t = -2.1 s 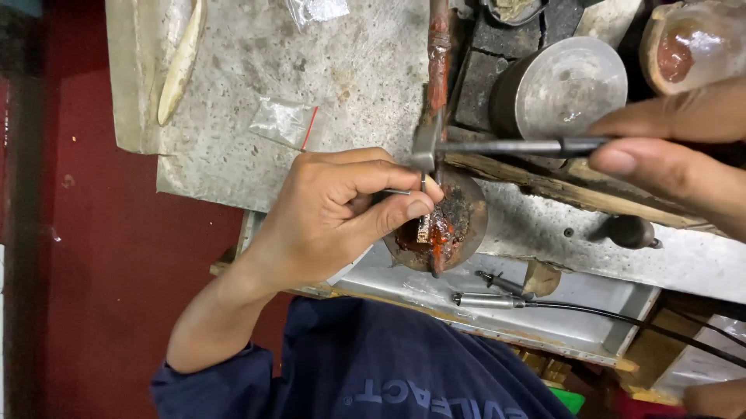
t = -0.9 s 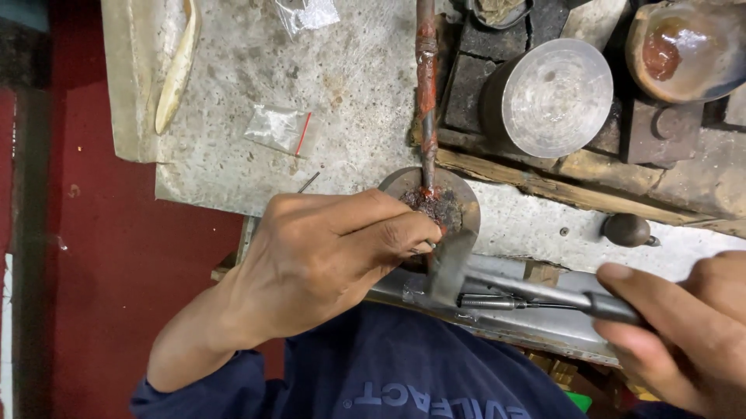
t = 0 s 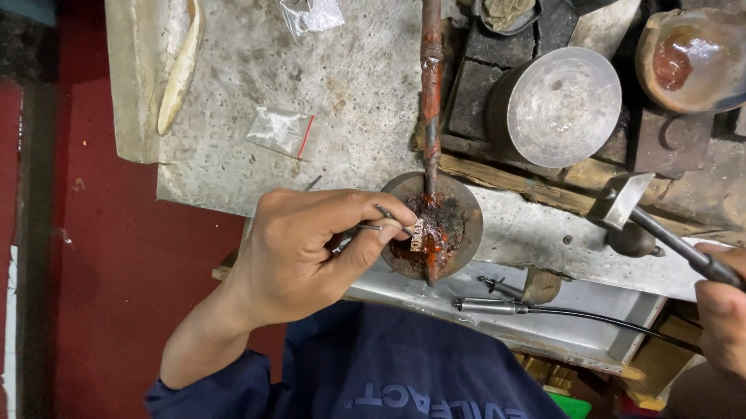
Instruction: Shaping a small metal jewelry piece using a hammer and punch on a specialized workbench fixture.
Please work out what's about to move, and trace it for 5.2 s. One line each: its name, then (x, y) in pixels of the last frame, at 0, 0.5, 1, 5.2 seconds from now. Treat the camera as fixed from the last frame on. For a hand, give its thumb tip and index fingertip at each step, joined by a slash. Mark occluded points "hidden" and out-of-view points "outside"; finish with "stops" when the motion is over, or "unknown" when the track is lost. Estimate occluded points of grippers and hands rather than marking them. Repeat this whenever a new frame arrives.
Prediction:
small steel hammer with dark grip: (659, 233) (647, 233) (615, 240) hidden
thin steel punch: (392, 218) (397, 219) (398, 219) (411, 237)
left hand: (388, 229)/(404, 218) (391, 225)/(409, 221) (395, 224)/(410, 223) (416, 229)/(409, 233)
right hand: (703, 246)/(732, 284) (697, 266)/(682, 273) (671, 290)/(659, 257) unknown

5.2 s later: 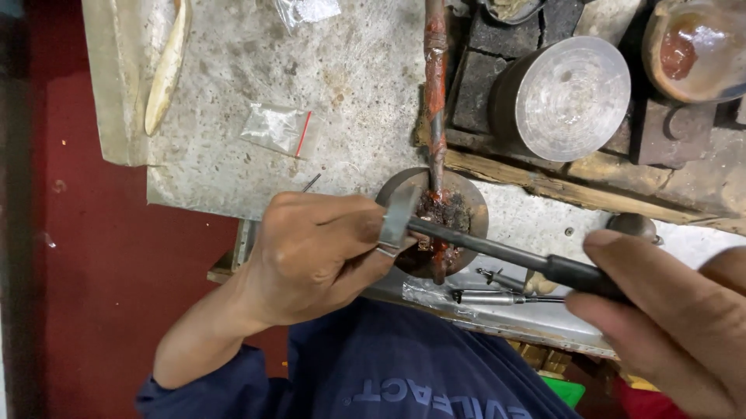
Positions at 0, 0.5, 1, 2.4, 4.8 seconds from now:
small steel hammer with dark grip: hidden hidden (493, 269) (533, 297) (703, 253)
thin steel punch: (394, 244) (395, 250) (403, 241) (418, 258) (406, 258)
left hand: (398, 236)/(392, 240) (399, 255)/(420, 234) (405, 252)/(420, 220) (409, 242)/(431, 231) (405, 246)/(419, 239)

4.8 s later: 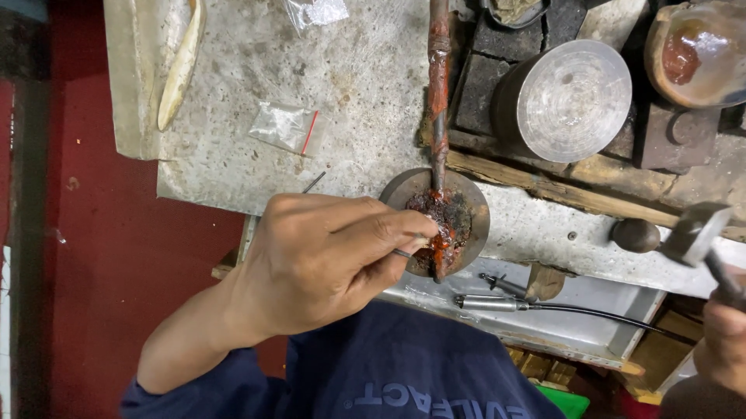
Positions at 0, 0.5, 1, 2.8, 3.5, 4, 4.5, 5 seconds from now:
small steel hammer with dark grip: (713, 258) (552, 341) (574, 306) outside (740, 309) (724, 320) (707, 331) (578, 300)
thin steel punch: (414, 244) (423, 250) (415, 245) (390, 232) (415, 249) (421, 243) (426, 241) (429, 245)
left hand: (413, 234)/(428, 225) (417, 230)/(431, 228) (409, 229)/(424, 227) (387, 235)/(407, 226) (402, 231)/(427, 224) (397, 213)/(428, 219) (404, 213)/(433, 218) (424, 219)/(431, 220)
right hand: (725, 264)/outside (630, 353)/(635, 310) (645, 303)/(660, 341) (736, 268)/outside (683, 318)/(721, 330) unknown

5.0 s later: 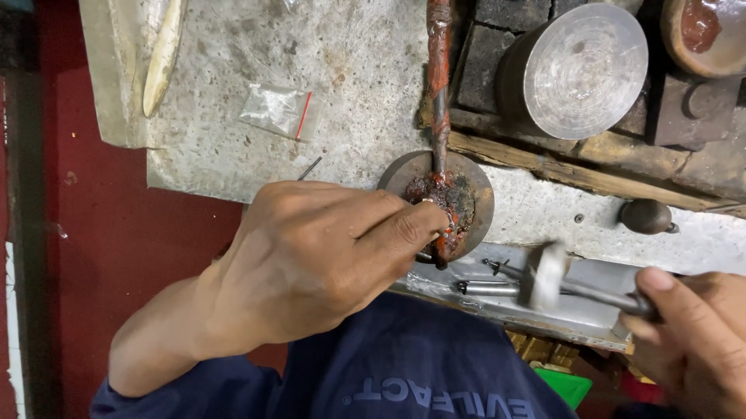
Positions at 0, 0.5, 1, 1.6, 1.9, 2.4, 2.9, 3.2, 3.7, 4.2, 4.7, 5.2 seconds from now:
small steel hammer with dark grip: (583, 291) (525, 271) (526, 273) (551, 300) (607, 289) (600, 282) (593, 282) (584, 276) (548, 287) (524, 325) (535, 301) (527, 300)
thin steel punch: (429, 241) (437, 245) (438, 246) (430, 245) (420, 236) (422, 236) (421, 236) (419, 236) (422, 247) (413, 242) stops
left hand: (423, 214)/(430, 215) (422, 212)/(437, 211) (426, 210)/(434, 214) (421, 224)/(427, 227) (407, 221)/(424, 215) (405, 225)/(427, 215) (392, 213)/(425, 216) (397, 219)/(425, 218) (398, 215)/(431, 226) (409, 224)/(428, 225) (392, 215)/(430, 219) (388, 209)/(427, 223)
right hand: (632, 309)/(661, 261) (598, 323)/(606, 257) (601, 324)/(606, 264) (614, 331)/(633, 275) (683, 282)/(691, 367) (678, 276)/(693, 361) (669, 285)/(698, 331) (647, 322)/(675, 260) (616, 327)/(645, 272) (606, 370)/(645, 301) (612, 349)/(638, 283) (607, 341)/(633, 281)

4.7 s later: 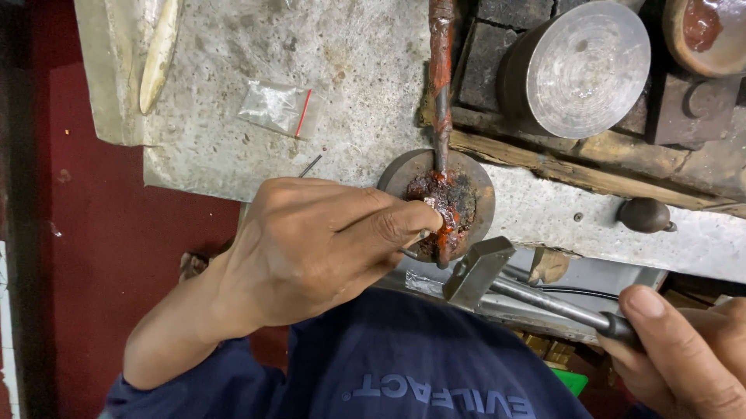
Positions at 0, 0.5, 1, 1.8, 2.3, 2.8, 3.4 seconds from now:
small steel hammer with dark grip: (536, 298) (529, 297) (518, 314) (506, 285) (577, 335) (604, 298) (643, 275)
thin steel punch: (417, 237) (418, 239) (430, 246) (429, 247) (420, 236) (413, 238) (410, 242)
left hand: (396, 212)/(435, 216) (392, 205)/(432, 219) (423, 225)/(441, 211) (420, 215)/(427, 225) (406, 218)/(427, 227) (397, 220)/(422, 225) (410, 229)/(424, 226)
right hand: (613, 345)/(640, 280) (608, 338)/(636, 277) (596, 359)/(617, 288) (597, 339)/(606, 278) (654, 318)/(666, 363) (680, 289)/(689, 354) (703, 271)/(715, 355)

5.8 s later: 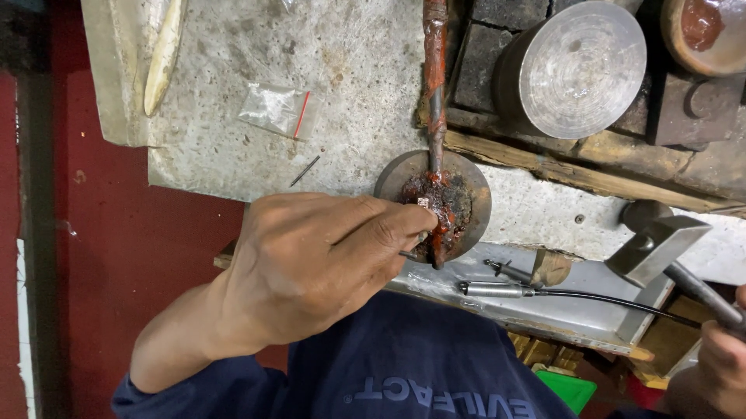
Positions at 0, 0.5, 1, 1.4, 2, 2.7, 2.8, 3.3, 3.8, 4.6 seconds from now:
small steel hammer with dark grip: hidden (531, 300) (535, 321) (519, 308) (593, 294) (580, 290) (580, 290) (533, 304) (543, 323) (582, 345)
thin steel punch: (417, 239) (424, 242) (423, 243) (422, 244) (414, 236) (417, 238) (417, 237) (428, 251) (431, 248) (421, 239)
left hand: (393, 218)/(422, 218) (425, 223)/(435, 207) (424, 227)/(429, 216) (433, 223)/(426, 213) (402, 219)/(424, 213) (399, 212)/(422, 219) (398, 211)/(422, 219) (432, 228)/(430, 224) (433, 223)/(436, 220) (416, 218)/(425, 222)

